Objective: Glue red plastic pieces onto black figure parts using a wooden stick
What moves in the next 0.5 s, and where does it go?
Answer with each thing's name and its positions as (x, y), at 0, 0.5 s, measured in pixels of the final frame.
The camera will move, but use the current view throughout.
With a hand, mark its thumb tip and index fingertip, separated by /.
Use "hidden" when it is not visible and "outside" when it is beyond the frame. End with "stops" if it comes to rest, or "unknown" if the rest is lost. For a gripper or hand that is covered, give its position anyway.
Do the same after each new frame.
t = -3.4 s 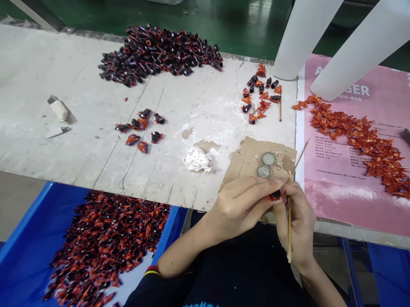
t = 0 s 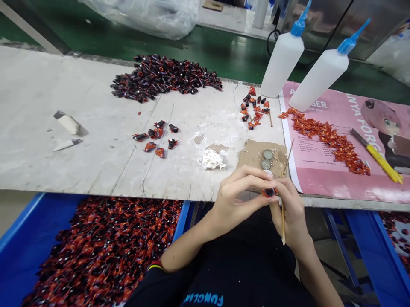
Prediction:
wooden glue stick: (283, 209) (271, 195)
assembled black and red figure part: (269, 192) (264, 180)
left hand: (278, 199)/(280, 189) (266, 182)/(269, 176)
right hand: (266, 193)/(256, 180) (258, 181)/(249, 166)

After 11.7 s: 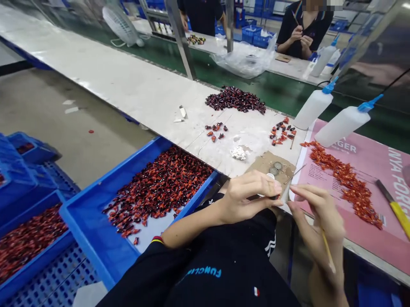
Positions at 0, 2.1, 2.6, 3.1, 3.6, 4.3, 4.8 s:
black figure part: hidden (239, 105) (249, 109) (255, 162) (256, 164) (255, 164) (257, 167)
left hand: (286, 206)/(282, 201) (246, 107)/(245, 103) (253, 111)/(252, 111) (258, 166)/(256, 163) (258, 166)/(260, 165) (258, 168)/(258, 165) (260, 173)/(260, 167)

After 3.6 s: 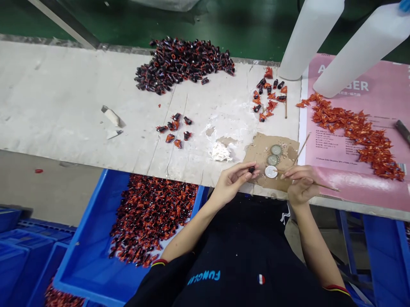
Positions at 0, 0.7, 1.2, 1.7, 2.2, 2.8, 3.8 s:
wooden glue stick: (309, 181) (297, 179) (311, 178) (304, 172) (295, 172) (286, 190) (290, 174)
black figure part: (251, 170) (250, 169) (253, 170) (260, 173) stops
left hand: (256, 175)/(257, 166) (256, 178)/(254, 167) (261, 181)/(258, 166) (267, 182)/(264, 170) (267, 183)/(264, 171) (262, 181)/(263, 171) (267, 182)/(263, 170)
right hand: (307, 178)/(289, 179) (291, 176)/(281, 179) (312, 175)/(295, 178) (322, 165)/(303, 174) (301, 166)/(286, 174) (274, 185)/(269, 186) (296, 169)/(283, 178)

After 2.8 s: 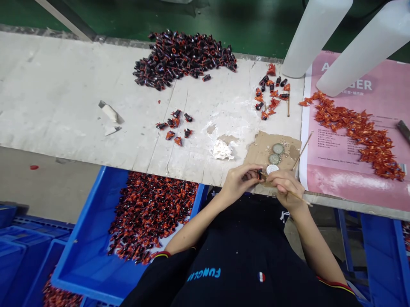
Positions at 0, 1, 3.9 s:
wooden glue stick: (288, 189) (292, 174) (197, 127)
right hand: (276, 185)/(271, 185) (298, 169)/(284, 177) (182, 133)/(178, 125)

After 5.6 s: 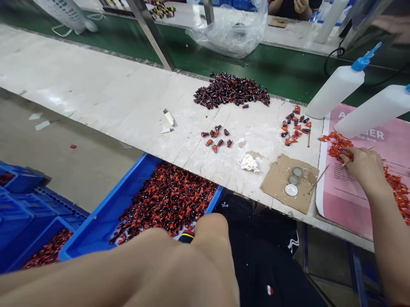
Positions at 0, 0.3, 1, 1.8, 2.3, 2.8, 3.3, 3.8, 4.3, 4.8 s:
wooden glue stick: (356, 158) (345, 156) hidden hidden (363, 213) (360, 284) outside (340, 238) (319, 211) (313, 214)
black figure part: hidden hidden hidden (263, 178) (266, 178) (267, 180) (284, 214) (303, 193) (306, 189) hidden
red plastic piece: hidden (341, 155) hidden hidden (352, 209) (351, 253) (364, 281) (321, 208) (303, 195) (303, 202)
right hand: (339, 153)/(343, 150) (333, 154)/(340, 154) (341, 174)/(346, 172) (334, 187)/(341, 184) (353, 198)/(355, 195) (357, 267)/(351, 238) (369, 298)/(357, 269) (318, 213)/(313, 217) (301, 195)/(301, 201) (296, 201)/(297, 206)

